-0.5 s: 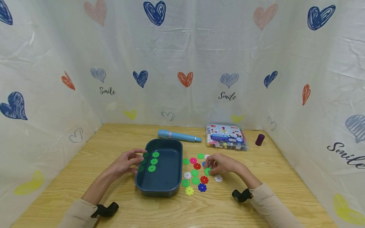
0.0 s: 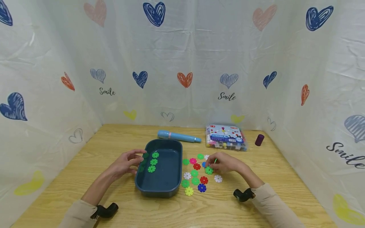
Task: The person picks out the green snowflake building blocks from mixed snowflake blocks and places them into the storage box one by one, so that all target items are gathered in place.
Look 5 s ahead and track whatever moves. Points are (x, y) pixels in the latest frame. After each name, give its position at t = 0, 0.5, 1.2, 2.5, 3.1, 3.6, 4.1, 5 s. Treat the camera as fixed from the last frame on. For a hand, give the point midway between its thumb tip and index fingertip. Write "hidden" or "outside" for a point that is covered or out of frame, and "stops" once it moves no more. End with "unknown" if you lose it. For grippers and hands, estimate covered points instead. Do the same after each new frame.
green snowflake block: (209, 170) (206, 165) (196, 158) (169, 157) (161, 160) (153, 164) (152, 167) (150, 174)
right hand: (207, 169) (204, 163) (193, 156) (166, 155) (157, 158) (149, 161) (147, 165) (145, 171)

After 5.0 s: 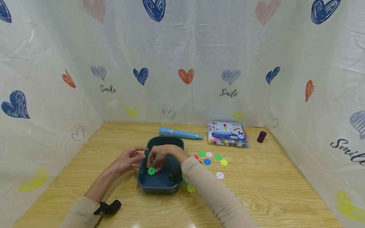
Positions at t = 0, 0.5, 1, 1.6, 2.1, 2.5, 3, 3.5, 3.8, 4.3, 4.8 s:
right hand: (147, 168) (149, 168) (148, 165) (176, 149) (200, 150) (211, 154) (215, 157) (217, 159) (217, 159) (216, 158) (216, 156)

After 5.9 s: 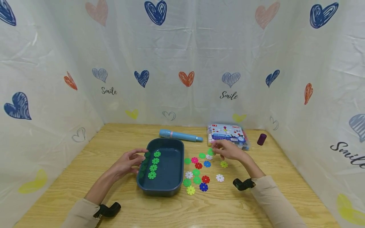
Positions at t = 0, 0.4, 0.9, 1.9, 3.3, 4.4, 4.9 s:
green snowflake block: (211, 151) (204, 149) (193, 150) (171, 157) (153, 174) (150, 184) (150, 184)
right hand: (211, 152) (204, 148) (191, 149) (168, 155) (148, 172) (147, 178) (161, 160)

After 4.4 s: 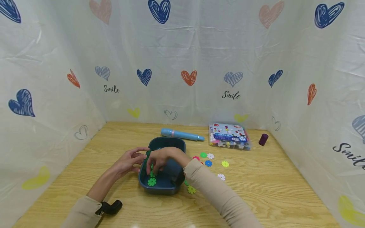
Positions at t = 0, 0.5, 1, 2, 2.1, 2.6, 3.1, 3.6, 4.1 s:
right hand: (148, 176) (163, 159) (190, 158) (201, 156) (201, 156) (202, 157) (202, 157) stops

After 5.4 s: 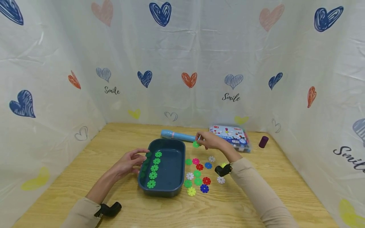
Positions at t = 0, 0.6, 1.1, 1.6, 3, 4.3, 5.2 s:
green snowflake block: (196, 144) (185, 141) (176, 144) (170, 149) (168, 153) stops
right hand: (195, 142) (183, 140) (174, 143) (167, 147) (164, 150) (197, 159) (195, 176)

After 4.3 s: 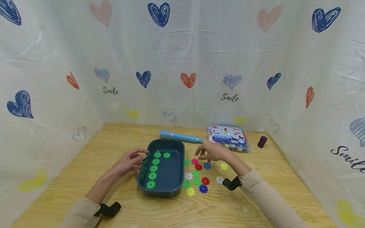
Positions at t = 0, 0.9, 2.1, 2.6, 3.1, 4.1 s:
green snowflake block: (196, 174) (196, 174) (198, 173) (198, 171) (198, 166) (192, 152)
right hand: (195, 159) (194, 176) (196, 175) (196, 171) (197, 165) (188, 151)

